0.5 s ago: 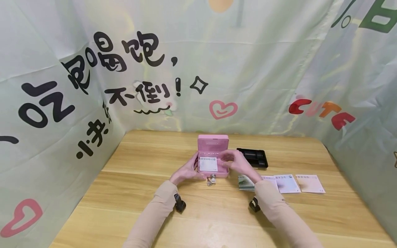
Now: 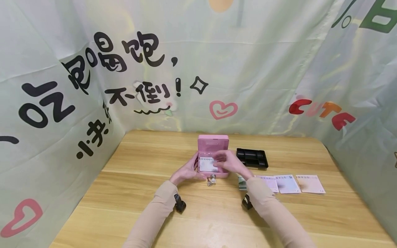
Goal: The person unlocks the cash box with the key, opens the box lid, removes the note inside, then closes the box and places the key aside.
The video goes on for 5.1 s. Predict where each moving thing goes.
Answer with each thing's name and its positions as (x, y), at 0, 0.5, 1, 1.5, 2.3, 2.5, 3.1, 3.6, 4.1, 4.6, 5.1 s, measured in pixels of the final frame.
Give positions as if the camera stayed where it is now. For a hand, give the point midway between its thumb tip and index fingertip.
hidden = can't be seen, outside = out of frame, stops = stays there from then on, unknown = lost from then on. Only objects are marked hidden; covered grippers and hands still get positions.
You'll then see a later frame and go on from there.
right hand: (216, 162) (213, 162) (212, 164) (212, 164) (212, 164) (212, 164) (212, 164) (211, 163) (213, 160) (217, 155) (223, 156)

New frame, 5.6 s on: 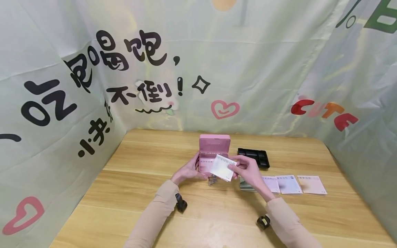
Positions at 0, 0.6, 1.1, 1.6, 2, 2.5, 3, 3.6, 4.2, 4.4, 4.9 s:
pale green folded banknote: (223, 167) (239, 182) (245, 189) (250, 197) (252, 200) (252, 203) stops
right hand: (233, 164) (248, 178) (253, 184) (258, 192) (259, 195) (259, 198) (258, 198) (257, 198) (258, 197) (259, 194) (247, 179)

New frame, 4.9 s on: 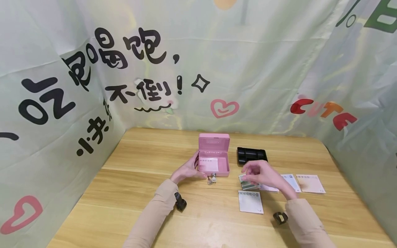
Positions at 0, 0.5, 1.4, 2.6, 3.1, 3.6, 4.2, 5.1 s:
pink folded banknote: (208, 164) (208, 164) (209, 164) (209, 163) (209, 161) (212, 158) (216, 161) (230, 165)
right hand: (246, 178) (222, 158) (215, 163) (216, 160) (217, 157) (220, 154) (225, 157) (241, 161)

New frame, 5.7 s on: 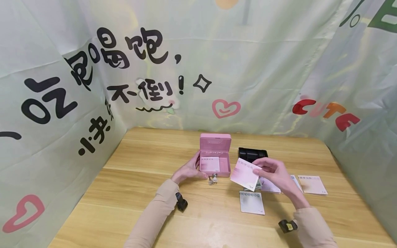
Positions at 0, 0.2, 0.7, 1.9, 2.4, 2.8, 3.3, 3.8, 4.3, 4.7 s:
pink folded banknote: (246, 174) (251, 177) (259, 181) (275, 196) (279, 199) (280, 203) (278, 205) stops
right hand: (257, 169) (262, 172) (271, 175) (289, 187) (290, 191) (289, 194) (288, 197) stops

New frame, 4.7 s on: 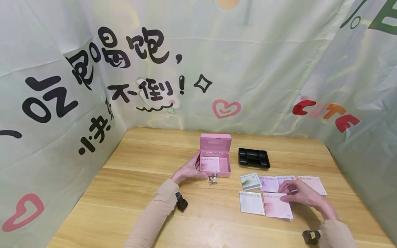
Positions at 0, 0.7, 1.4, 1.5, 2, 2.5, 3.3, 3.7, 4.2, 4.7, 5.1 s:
pink folded banknote: (210, 164) (210, 164) (210, 164) (210, 164) (210, 164) (210, 164) (210, 165) (210, 164) (210, 164) (211, 163) (216, 158)
right hand: (285, 198) (288, 181) (247, 161) (242, 159) (225, 158) (218, 160) (216, 164) (214, 164) (214, 162) (216, 159) (221, 154)

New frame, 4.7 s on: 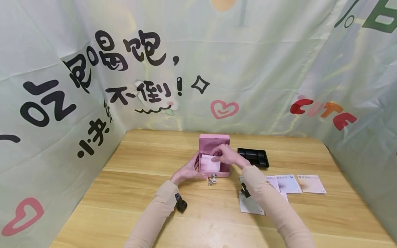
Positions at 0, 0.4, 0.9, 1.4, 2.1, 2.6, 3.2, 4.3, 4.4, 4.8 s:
pink folded banknote: (210, 163) (214, 158) (223, 160) (234, 163) (257, 175) (282, 186) (302, 195) (306, 206) stops
right hand: (215, 160) (220, 154) (231, 155) (242, 157) (265, 168) (288, 178) (308, 185) (309, 196) stops

